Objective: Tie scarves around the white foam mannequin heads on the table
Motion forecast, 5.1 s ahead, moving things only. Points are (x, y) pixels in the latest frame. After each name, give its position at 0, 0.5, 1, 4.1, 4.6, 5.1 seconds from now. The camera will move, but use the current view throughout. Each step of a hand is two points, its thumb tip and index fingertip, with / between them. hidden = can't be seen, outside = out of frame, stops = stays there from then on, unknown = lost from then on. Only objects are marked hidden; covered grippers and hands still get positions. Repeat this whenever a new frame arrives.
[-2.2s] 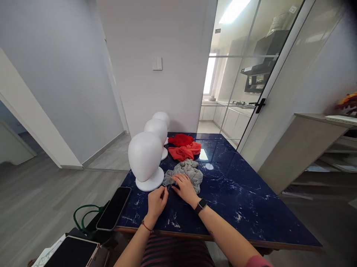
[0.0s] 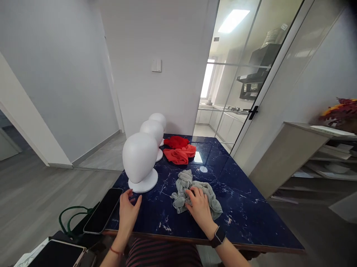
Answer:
grey scarf: (194, 191) (198, 184) (213, 181) (188, 200) (187, 209) (185, 203)
white foam mannequin head: (141, 159) (140, 158) (172, 156) (180, 155) stops
left hand: (142, 195)/(135, 190) (147, 179)/(136, 173) (177, 176)/(165, 164) (149, 194)/(154, 194) (165, 212)/(169, 202) (149, 205)/(156, 202)
right hand: (189, 200)/(185, 192) (187, 182)/(183, 177) (202, 171)/(200, 167) (231, 205)/(226, 193) (223, 208)/(220, 200) (227, 207)/(223, 197)

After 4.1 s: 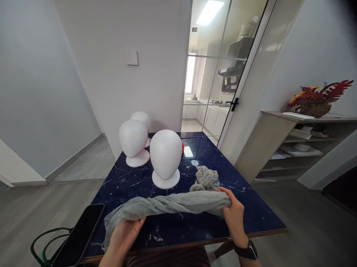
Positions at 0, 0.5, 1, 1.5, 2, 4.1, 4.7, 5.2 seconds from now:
grey scarf: (178, 203) (179, 213) (176, 207) (178, 212) (175, 216) (176, 136) (193, 163) (187, 183)
left hand: (133, 206)/(141, 205) (154, 223)/(158, 211) (136, 218)/(144, 213) (145, 225)/(150, 208) (153, 219)/(157, 217) (85, 146)/(84, 137) (137, 161)/(143, 156) (163, 191)/(164, 186)
right hand: (222, 200)/(216, 189) (214, 205)/(211, 197) (218, 204)/(213, 193) (215, 217)/(212, 200) (201, 216)/(196, 212) (246, 125)/(230, 125) (197, 136)/(196, 138) (193, 184)/(189, 184)

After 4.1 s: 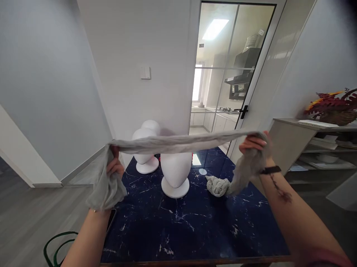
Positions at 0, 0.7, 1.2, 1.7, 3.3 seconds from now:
grey scarf: (187, 144) (203, 171) (197, 192) (186, 200) (222, 184)
left hand: (105, 152)/(105, 144) (148, 168)/(153, 163) (173, 200)/(174, 194) unknown
right hand: (258, 134)/(241, 134) (207, 144)/(206, 146) (203, 194)/(199, 193) (177, 207)/(172, 210) (270, 184)/(248, 187)

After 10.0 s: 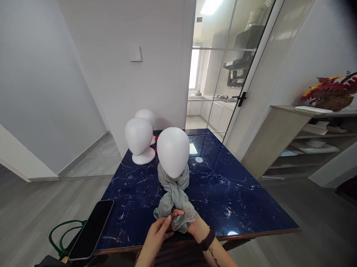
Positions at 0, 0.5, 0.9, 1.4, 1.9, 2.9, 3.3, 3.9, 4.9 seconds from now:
left hand: (172, 217)/(176, 221) (158, 187)/(156, 185) (170, 193)/(174, 186) (166, 192)/(172, 186) (170, 192)/(174, 184) (169, 187)/(172, 181) (172, 190)/(171, 186) (172, 187)/(171, 183) (171, 186)/(168, 182)
right hand: (180, 198)/(181, 210) (176, 202)/(172, 204) (172, 203)/(173, 192) (174, 200)/(175, 191) (175, 189)/(174, 187) unknown

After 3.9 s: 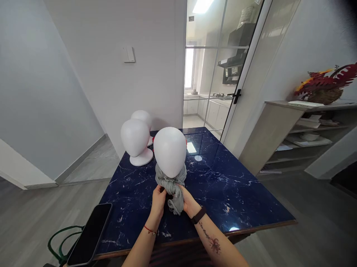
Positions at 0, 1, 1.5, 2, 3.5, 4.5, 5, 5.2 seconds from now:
grey scarf: (172, 188) (173, 188) (174, 187) (174, 186) (172, 180) (175, 189) (174, 193) (174, 194)
left hand: (170, 188)/(169, 184) (169, 186)/(166, 183) (173, 189)/(171, 187) (172, 190)/(169, 191) (150, 186)/(148, 186) (172, 196)/(173, 196) (172, 182)/(173, 185) (172, 180)/(172, 184)
right hand: (173, 182)/(173, 185) (176, 181)/(177, 176) (178, 180)/(181, 173) (180, 178)/(183, 171) (188, 172)/(195, 167) unknown

